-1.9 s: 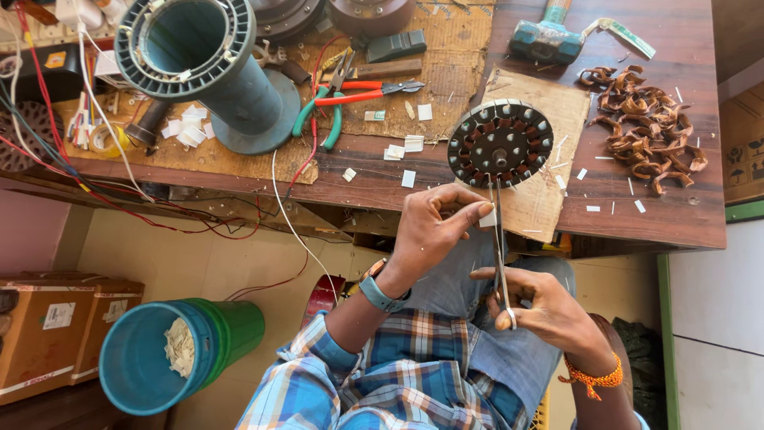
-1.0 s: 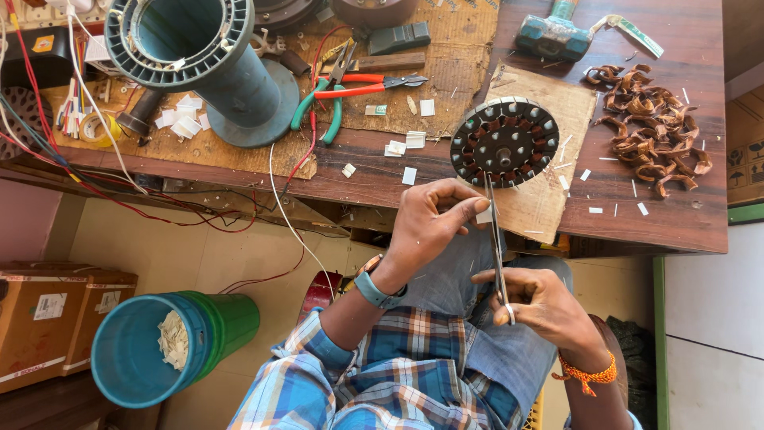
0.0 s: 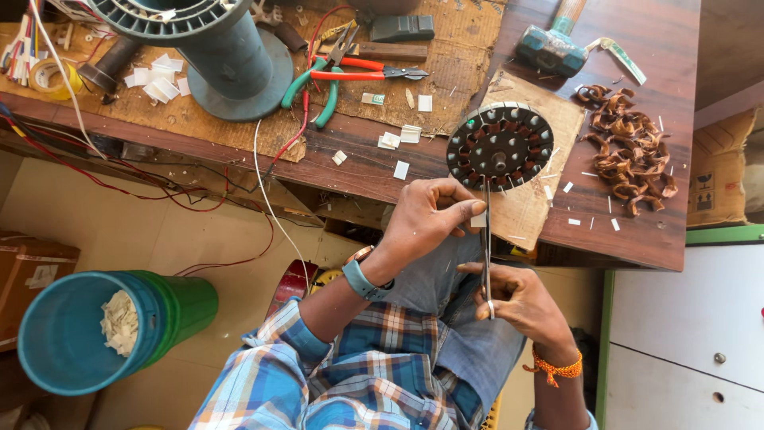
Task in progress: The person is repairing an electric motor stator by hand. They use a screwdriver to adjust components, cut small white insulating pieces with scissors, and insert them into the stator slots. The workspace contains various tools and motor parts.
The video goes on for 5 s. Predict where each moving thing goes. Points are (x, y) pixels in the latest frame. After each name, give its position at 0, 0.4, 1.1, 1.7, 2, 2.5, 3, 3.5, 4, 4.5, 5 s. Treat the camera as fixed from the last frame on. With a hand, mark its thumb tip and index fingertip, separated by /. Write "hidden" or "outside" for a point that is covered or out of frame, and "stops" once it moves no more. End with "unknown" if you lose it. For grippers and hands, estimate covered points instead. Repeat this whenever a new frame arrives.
metal scissors: (487, 248) (550, 236) (629, 287) (604, 274) (623, 270) (494, 249) (488, 252) (483, 247) (547, 237) (485, 253) (478, 252)
small white insulating piece: (479, 219) (476, 206) (522, 271) (525, 272) (523, 267) (482, 215) (478, 213) (471, 210) (471, 189) (480, 204) (473, 206)
left hand: (481, 203)/(476, 207) (477, 196)/(487, 194) (519, 275)/(525, 257) (515, 281)/(524, 276) (513, 265)/(525, 252) (477, 209)/(479, 208) (475, 207)/(476, 206) (467, 201)/(469, 202) (461, 187)/(463, 187) (469, 201)/(472, 191) (465, 202)/(468, 197)
right hand: (473, 317)/(463, 270) (512, 289)/(499, 260) (526, 284)/(535, 273) (508, 266)/(520, 259) (520, 275)/(533, 268) (479, 323)/(460, 275) (475, 326)/(460, 282) (475, 320)/(463, 283) (509, 296)/(500, 269) (467, 326)/(456, 279) (464, 326)/(460, 297)

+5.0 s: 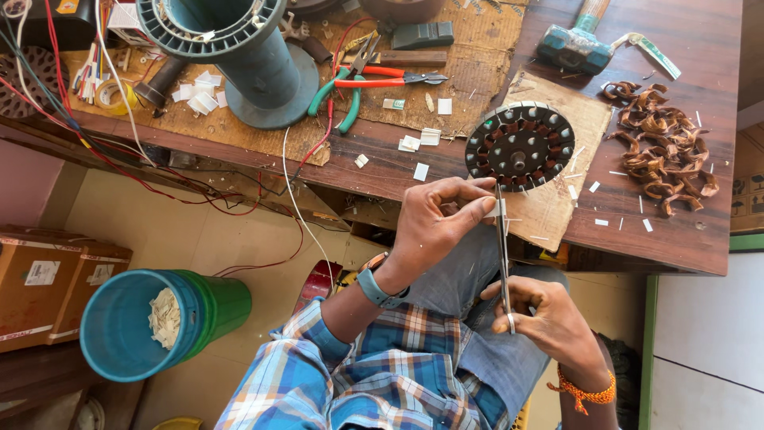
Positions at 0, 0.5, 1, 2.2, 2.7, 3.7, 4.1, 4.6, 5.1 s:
metal scissors: (503, 254) (638, 211) (593, 175) stops
small white insulating piece: (495, 208) (484, 180) (519, 232) (535, 213) (526, 209) (544, 219) (527, 209) (525, 222) (535, 225)
left hand: (487, 203)/(490, 198) (473, 176)/(479, 177) (510, 228)/(511, 222) (527, 210)/(529, 207) (519, 205)/(513, 202) (532, 222)/(535, 209) (517, 209)/(526, 197) (520, 220)/(522, 218) (528, 222)/(528, 213)
right hand: (489, 329)/(486, 300) (601, 271)/(613, 242) (592, 226)/(594, 197) (538, 223)/(542, 209) (531, 212)/(538, 201) (545, 220)/(558, 213) (534, 215)/(543, 203) (529, 231)/(540, 220) (539, 229)/(538, 219)

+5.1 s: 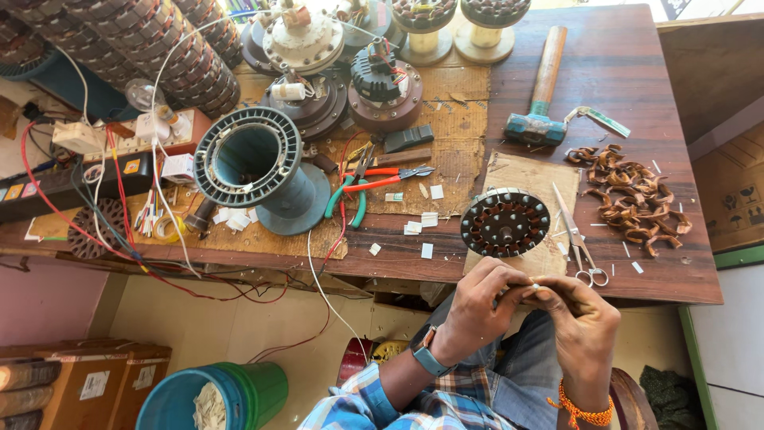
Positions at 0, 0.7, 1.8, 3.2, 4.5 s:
round motor stator with shaft: (505, 222) (505, 222) (505, 222) (524, 253) (542, 262)
small white insulating piece: (535, 288) (543, 294) (556, 302) (530, 266) (542, 274)
left hand: (527, 288)/(524, 281) (535, 295)/(532, 282) (519, 283)/(527, 250) (514, 264)/(519, 242) (529, 282)/(530, 253)
right hand: (540, 289)/(538, 279) (545, 291)/(551, 284) (566, 307)/(563, 301) (545, 274)/(540, 264) (559, 278)/(554, 270)

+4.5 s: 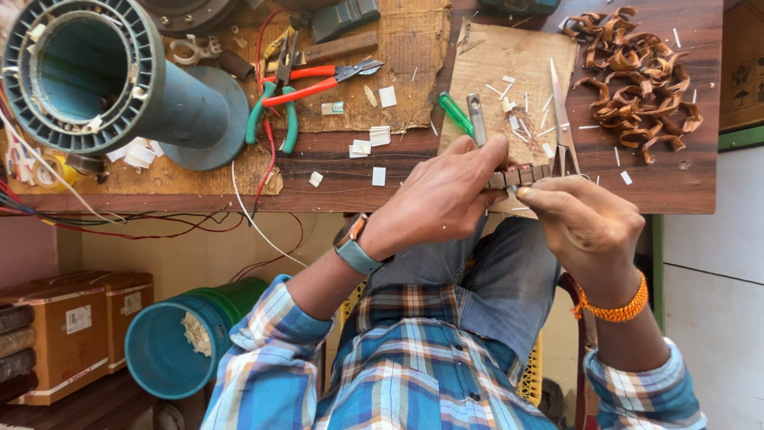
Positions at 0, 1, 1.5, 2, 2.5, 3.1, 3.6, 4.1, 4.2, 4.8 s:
round motor stator with shaft: (513, 178) (512, 163) (482, 175) (490, 181) (493, 202) (495, 177) (490, 181) (488, 183) (486, 186) (486, 214)
left hand: (498, 201)/(500, 166) (488, 188)/(507, 143) (480, 200)/(483, 155) (489, 199)/(476, 164) (453, 225)/(482, 183) (497, 196)/(486, 158) (489, 198)/(478, 165) (490, 194)/(474, 170) (488, 198)/(473, 172) (486, 233)/(470, 196)
right hand: (533, 195)/(528, 187) (520, 198)/(507, 184) (487, 189)/(502, 153) (499, 196)/(505, 158) (510, 221)/(494, 170) (504, 198)/(515, 151) (492, 191)/(508, 162) (496, 188)/(504, 163) (494, 193)/(508, 159) (492, 215)/(504, 195)

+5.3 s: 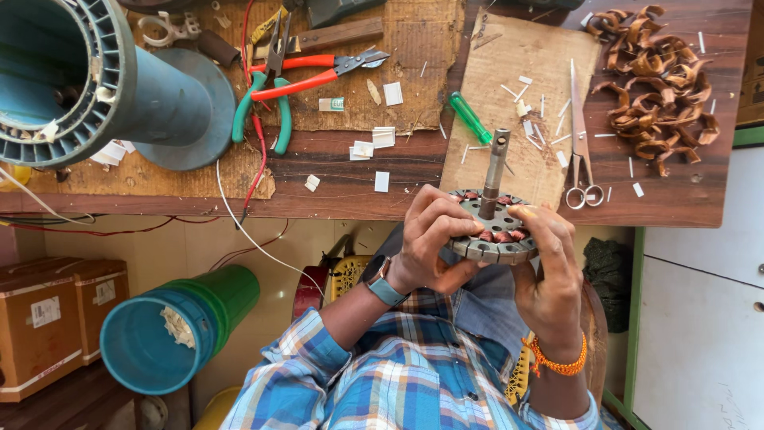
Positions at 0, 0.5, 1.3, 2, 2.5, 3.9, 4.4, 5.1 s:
round motor stator with shaft: (491, 229) (491, 232) (495, 230) (510, 221) (512, 219) (524, 227) (518, 224) (507, 188)
green-handled screwdriver: (480, 131) (480, 131) (480, 131) (480, 131) (673, 120) (607, 281) (580, 246) (675, 244)
left hand: (487, 255)/(477, 225) (490, 263)/(480, 232) (502, 263)/(487, 233) (511, 250)/(504, 210) (507, 249)/(510, 217) (513, 264)/(540, 217) (515, 248)/(540, 213) (501, 210)/(514, 169)
right hand: (509, 246)/(523, 211) (528, 258)/(537, 211) (530, 258)/(548, 204) (513, 101)/(503, 82) (708, 103)/(723, 56) (572, 273)/(623, 249) (562, 238)/(598, 207) (673, 242)/(684, 214)

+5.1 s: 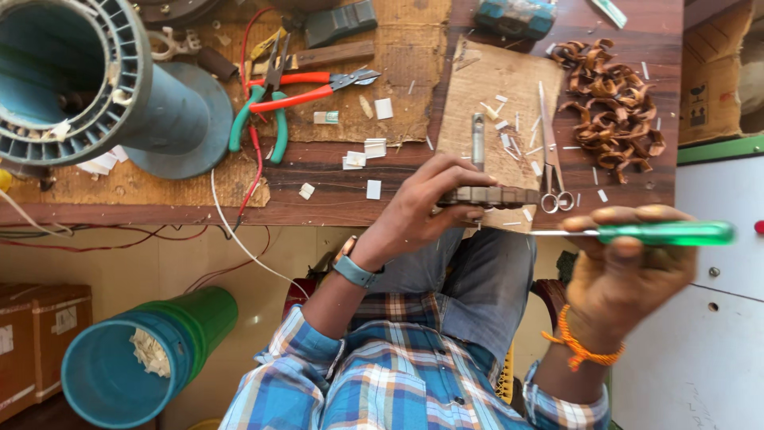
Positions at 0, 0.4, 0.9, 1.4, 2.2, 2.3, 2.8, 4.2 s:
round motor stator with shaft: (487, 197) (477, 193) (490, 188) (477, 186) (473, 187) (474, 187) (476, 181) (484, 151)
green-handled screwdriver: (633, 233) (570, 204) (571, 190) (569, 207) (562, 211) (561, 226) (541, 233) (478, 89)
left hand: (482, 218)/(493, 179) (466, 210)/(479, 175) (495, 197)/(527, 159) (477, 197)/(499, 161) (466, 204)/(486, 158) (466, 203)/(483, 163) (466, 196)/(476, 159) (475, 147)/(481, 99)
right hand: (632, 238)/(639, 215) (554, 202)/(573, 180) (545, 187)/(566, 172) (548, 200)/(569, 180) (537, 206)/(559, 186) (531, 214)/(556, 200) (512, 213)/(538, 206) (538, 146)/(538, 129)

